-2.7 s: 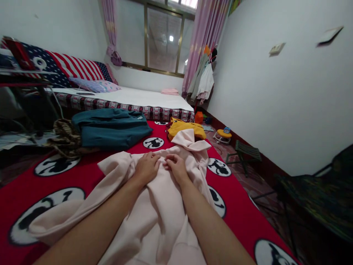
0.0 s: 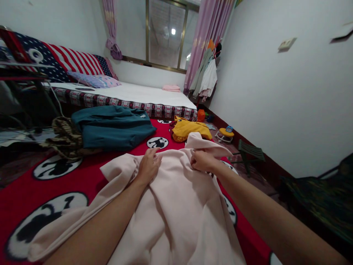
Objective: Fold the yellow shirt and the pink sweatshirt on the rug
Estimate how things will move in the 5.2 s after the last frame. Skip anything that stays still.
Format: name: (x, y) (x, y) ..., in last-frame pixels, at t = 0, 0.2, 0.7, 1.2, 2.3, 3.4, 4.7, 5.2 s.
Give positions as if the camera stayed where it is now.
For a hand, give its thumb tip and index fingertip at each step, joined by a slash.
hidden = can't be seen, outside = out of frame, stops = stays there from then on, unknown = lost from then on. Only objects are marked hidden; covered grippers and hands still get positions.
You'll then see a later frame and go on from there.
pink sweatshirt: (174, 199) (172, 199) (169, 198) (158, 201) (164, 208) (163, 205) (160, 198) (164, 204)
left hand: (161, 155)/(161, 149) (162, 156)/(163, 154) (157, 150)/(161, 150) (135, 150)/(129, 145) (128, 222)/(135, 181) (128, 153)/(134, 146) unknown
right hand: (195, 162)/(192, 163) (184, 154)/(185, 144) (192, 148)/(192, 153) (190, 157)/(191, 164) (201, 153)/(204, 152) (202, 167)/(201, 150) (236, 204)/(233, 215) (210, 163)/(215, 151)

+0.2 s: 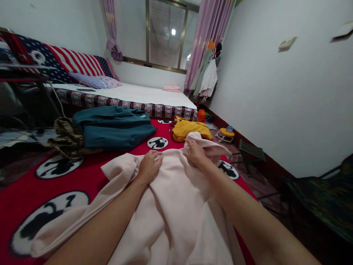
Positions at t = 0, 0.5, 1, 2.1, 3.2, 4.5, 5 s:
pink sweatshirt: (172, 199) (168, 197) (158, 200) (164, 207) (163, 204) (160, 197) (164, 203)
left hand: (162, 156)/(163, 154) (158, 150)/(161, 150) (135, 150)/(129, 145) (128, 220)/(136, 180) (128, 153)/(134, 146) unknown
right hand: (184, 154)/(185, 144) (192, 148)/(192, 153) (190, 157)/(191, 163) (201, 153)/(203, 152) (201, 166)/(200, 150) (235, 203)/(232, 214) (210, 162)/(215, 151)

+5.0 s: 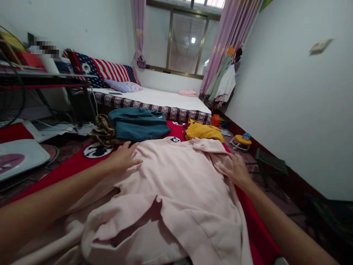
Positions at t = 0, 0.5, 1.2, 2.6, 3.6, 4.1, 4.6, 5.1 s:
pink sweatshirt: (174, 193) (176, 192) (175, 191) (174, 189) (178, 192) (174, 187) (175, 184) (172, 182)
left hand: (143, 160)/(140, 145) (146, 156)/(149, 150) (162, 161)/(165, 154) (163, 143)/(162, 143) (163, 139)/(165, 136) (165, 147)/(167, 145) (169, 150)/(170, 145) (169, 150)/(169, 145)
right hand: (219, 163)/(226, 154) (229, 159)/(227, 154) (213, 164)/(210, 156) (201, 153)/(203, 154) (215, 150)/(216, 152) (198, 145)/(200, 142) (196, 141)/(197, 137) (187, 147)/(186, 145)

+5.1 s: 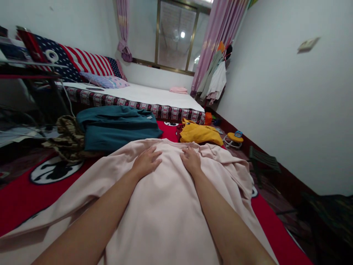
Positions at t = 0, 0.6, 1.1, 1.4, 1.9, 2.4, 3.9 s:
pink sweatshirt: (165, 200) (165, 200) (165, 201) (165, 201) (165, 201) (161, 216) (157, 217)
left hand: (160, 159)/(161, 153) (161, 160)/(161, 153) (160, 160)/(161, 153) (161, 160)/(161, 153) (161, 160)/(162, 153) (161, 159)/(163, 152) (105, 174)/(101, 158)
right hand: (182, 154)/(181, 150) (185, 154)/(182, 152) (184, 154)/(182, 152) (185, 154)/(182, 152) (185, 154)/(182, 152) (176, 165)/(181, 156) (179, 170)/(180, 163)

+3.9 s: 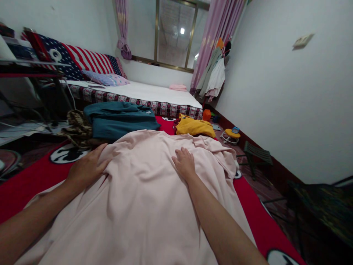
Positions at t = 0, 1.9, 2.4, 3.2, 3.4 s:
pink sweatshirt: (154, 193) (156, 197) (166, 193) stops
right hand: (174, 157)/(175, 151) (177, 155)/(176, 152) (197, 143)/(194, 144) (164, 166)/(161, 158) (166, 164)/(163, 156)

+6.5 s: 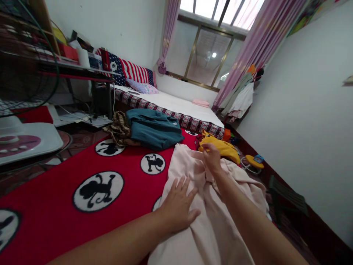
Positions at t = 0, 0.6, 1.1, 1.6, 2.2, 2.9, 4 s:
pink sweatshirt: (207, 202) (203, 196) (203, 222) (209, 228) (209, 234) (208, 228) (199, 222)
left hand: (202, 214)/(198, 189) (199, 210)/(198, 183) (193, 194)/(191, 178) (178, 190)/(183, 186) (173, 192)/(174, 194) (172, 183)/(172, 182) (189, 201)/(189, 182)
right hand: (206, 151)/(202, 147) (192, 138)/(192, 139) (193, 164)/(190, 156) outside/(187, 261) outside outside (203, 197)/(199, 186)

